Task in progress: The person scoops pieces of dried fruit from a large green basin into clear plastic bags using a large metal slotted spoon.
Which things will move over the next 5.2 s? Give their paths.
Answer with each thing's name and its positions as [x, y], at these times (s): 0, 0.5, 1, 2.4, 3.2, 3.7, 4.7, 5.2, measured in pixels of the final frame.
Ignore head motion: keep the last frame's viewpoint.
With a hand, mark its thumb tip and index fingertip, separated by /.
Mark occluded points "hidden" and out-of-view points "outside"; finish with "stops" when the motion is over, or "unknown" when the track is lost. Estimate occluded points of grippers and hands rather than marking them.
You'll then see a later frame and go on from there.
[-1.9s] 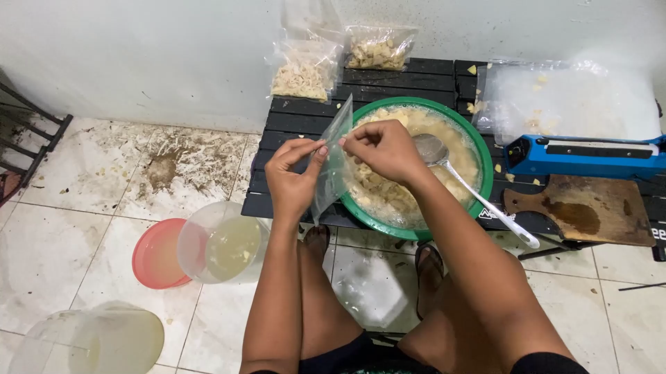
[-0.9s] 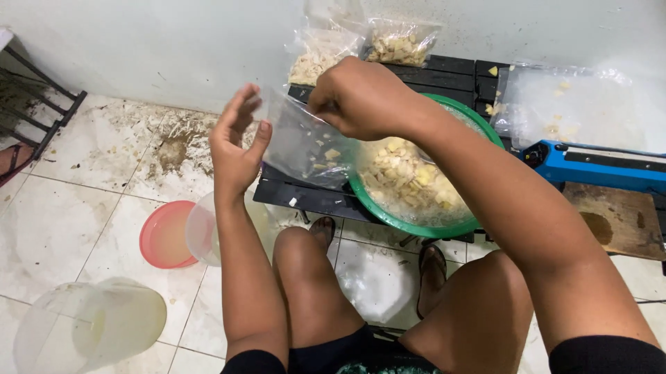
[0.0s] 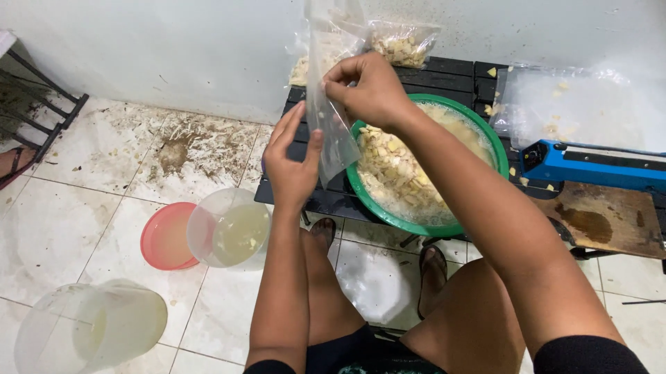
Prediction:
clear plastic bag: [332, 112] [315, 128] [330, 139] [324, 89] [330, 111] [324, 116] [340, 128] [351, 132]
left hand: [319, 129]/[305, 105] [293, 108]/[291, 99] [319, 119]/[314, 112] [311, 126]/[293, 109] [292, 133]/[277, 103] [300, 125]/[290, 108] [328, 180]/[312, 176] [316, 186]/[300, 173]
right hand: [322, 85]/[322, 95] [346, 93]/[331, 93] [321, 121]/[320, 111] [337, 131]/[357, 89] [343, 129]/[343, 116] [347, 143]/[369, 98] [353, 117]/[353, 117] [368, 117]/[369, 118]

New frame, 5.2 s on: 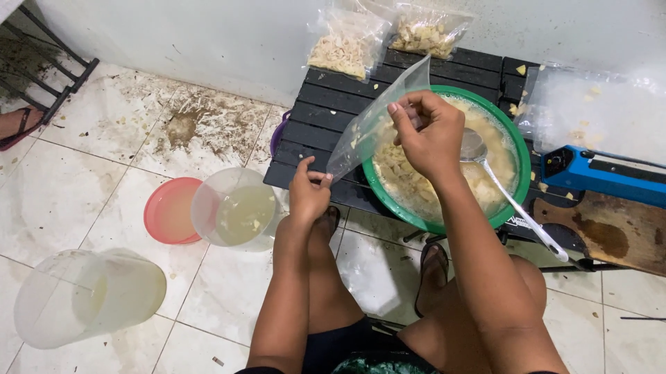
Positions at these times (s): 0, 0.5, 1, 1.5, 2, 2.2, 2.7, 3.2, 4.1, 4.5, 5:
clear plastic bag: [371, 121] [373, 120] [358, 117] [357, 116] [371, 115] [370, 116] [371, 122] [374, 132] [353, 147] [361, 129] [372, 125]
large metal slotted spoon: [489, 170] [489, 170] [489, 170] [489, 170] [491, 167] [504, 153] [504, 157] [513, 135] [435, 119] [498, 102] [498, 121]
left hand: [328, 174]/[313, 159] [367, 110]/[367, 77] [342, 95]/[347, 95] [330, 100]/[346, 96] [337, 101]/[356, 93] [342, 96]/[357, 93] [356, 98]/[372, 93] [370, 105]/[385, 102] [378, 106]/[390, 102] [363, 99]/[372, 96] [369, 98]/[378, 98]
right hand: [395, 106]/[396, 108] [384, 121]/[382, 122] [374, 136]/[388, 131] [487, 174]/[501, 164] [517, 211]/[515, 198] [523, 212]/[522, 198] [523, 210]/[522, 199] [554, 198]/[553, 184] [496, 144]/[489, 128] [595, 168]/[596, 138] [553, 166]/[543, 155]

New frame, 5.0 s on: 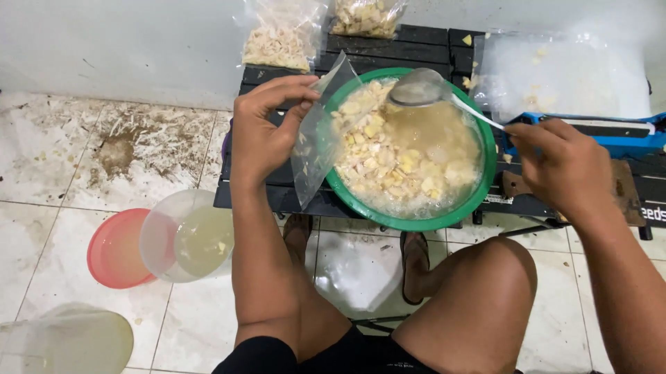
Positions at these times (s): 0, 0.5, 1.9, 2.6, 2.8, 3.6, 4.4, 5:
large metal slotted spoon: [456, 100] [433, 101] [450, 148] [451, 147] [445, 141] [451, 145] [446, 145] [453, 142]
right hand: [519, 141]/[508, 131] [499, 131]/[487, 120] [505, 166]/[493, 169] [516, 167]/[501, 160] [505, 160]/[492, 156] [512, 167]/[500, 161] [507, 163]/[496, 161] [517, 159]/[506, 158]

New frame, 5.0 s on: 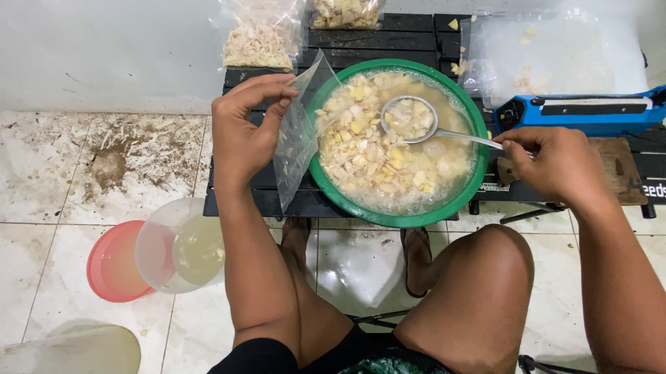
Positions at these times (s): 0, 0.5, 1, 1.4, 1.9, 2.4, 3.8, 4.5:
large metal slotted spoon: [442, 132] [443, 130] [442, 132] [440, 135] [439, 135] [444, 131] [445, 121] [461, 101]
right hand: [511, 145]/[499, 144] [504, 147]/[494, 144] [505, 149]/[494, 145] [505, 149]/[494, 149] [505, 150]/[492, 148] [505, 148]/[494, 145] [516, 138]/[506, 140] [520, 145]/[528, 122]

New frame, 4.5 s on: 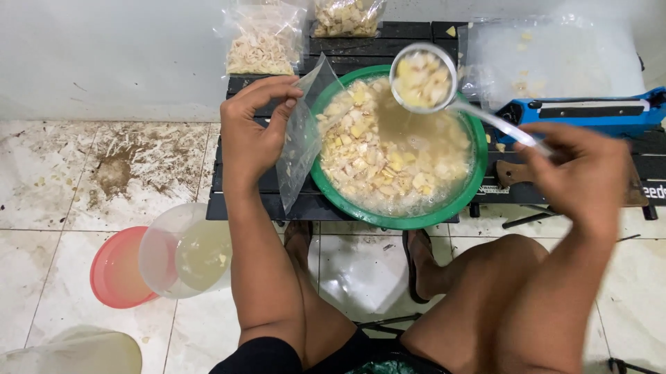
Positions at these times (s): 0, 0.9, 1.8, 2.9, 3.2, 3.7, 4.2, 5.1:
clear plastic bag: [303, 130] [319, 128] [318, 126] [320, 121] stops
large metal slotted spoon: [458, 105] [442, 111] [441, 120] [453, 102] [455, 98] [452, 104] [444, 119] [442, 121]
left hand: [293, 96]/[303, 94] [306, 97]/[315, 94] [301, 94]/[307, 91] [298, 91]/[306, 87] [301, 92]/[309, 86] [300, 90]/[309, 86] stops
right hand: [518, 147]/[525, 124] [501, 136]/[501, 137] [495, 142]/[499, 145] [508, 134]/[508, 137] [512, 131]/[509, 138] [506, 136]/[505, 139] [499, 143]/[499, 147] [496, 142]/[503, 144]

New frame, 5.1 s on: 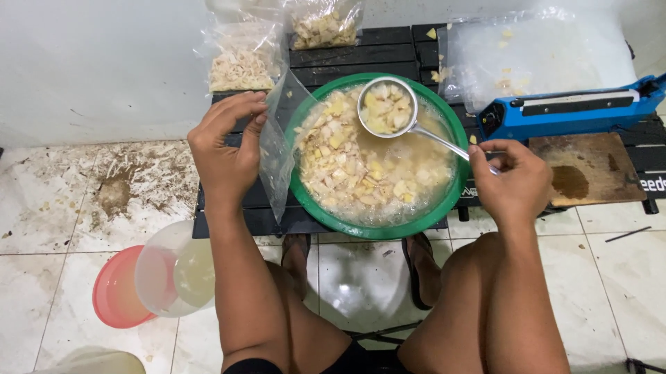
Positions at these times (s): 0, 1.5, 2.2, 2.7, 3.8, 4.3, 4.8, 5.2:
large metal slotted spoon: [417, 129] [417, 128] [435, 103] [422, 117] [430, 105] [426, 111] [413, 123] [414, 125]
right hand: [473, 147]/[481, 148] [470, 145]/[478, 150] [493, 137]/[494, 140] [477, 140]/[481, 142] [490, 138]/[489, 142] [482, 139]/[486, 142] [467, 144]/[475, 145] [468, 144]/[477, 146]

